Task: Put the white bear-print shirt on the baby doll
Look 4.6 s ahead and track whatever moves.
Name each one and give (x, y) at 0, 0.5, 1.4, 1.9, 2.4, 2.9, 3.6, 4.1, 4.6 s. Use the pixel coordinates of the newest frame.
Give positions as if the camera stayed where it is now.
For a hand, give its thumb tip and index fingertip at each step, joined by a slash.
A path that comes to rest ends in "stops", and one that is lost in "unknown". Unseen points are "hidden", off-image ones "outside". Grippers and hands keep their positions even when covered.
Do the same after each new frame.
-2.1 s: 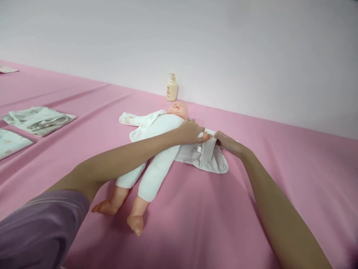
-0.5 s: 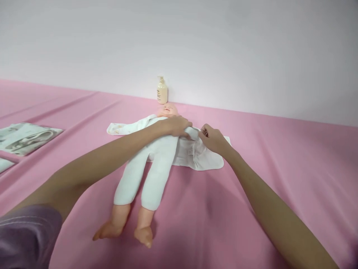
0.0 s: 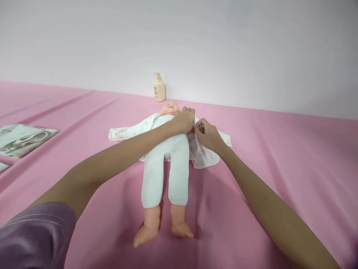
baby doll with white cloth body: (170, 142) (171, 139) (173, 131) stops
white bear-print baby shirt: (199, 150) (198, 149) (193, 138) (191, 147) (197, 145) (201, 137) (202, 139) (198, 138) (200, 141)
left hand: (189, 126)/(192, 118) (181, 117)/(183, 119) (142, 159)/(144, 160) (128, 165)/(132, 163) (138, 140)/(136, 128) (144, 124)/(143, 120) (128, 128)/(132, 118) (141, 158)/(144, 158) (136, 136)/(133, 135)
right hand: (194, 127)/(198, 130) (191, 129)/(193, 131) (196, 161)/(192, 163) (196, 177)/(192, 178) (206, 146)/(209, 134) (213, 129)/(212, 126) (220, 137)/(220, 126) (201, 168)/(197, 168) (213, 154)/(217, 150)

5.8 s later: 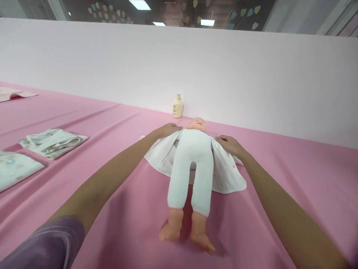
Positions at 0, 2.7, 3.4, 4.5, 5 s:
left hand: (184, 128)/(178, 131) (178, 135)/(178, 128) (159, 150)/(159, 142) (179, 130)/(174, 132) (149, 137)/(153, 137)

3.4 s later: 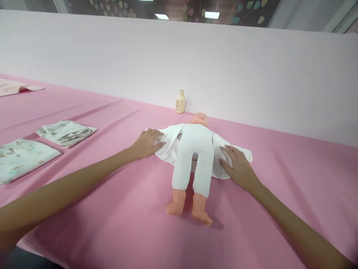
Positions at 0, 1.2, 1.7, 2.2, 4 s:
left hand: (164, 142)/(164, 135) (182, 124)/(177, 126) (154, 130)/(158, 130) (144, 128)/(147, 127) (181, 122)/(176, 126)
right hand: (221, 157)/(221, 147) (214, 135)/(216, 136) unknown

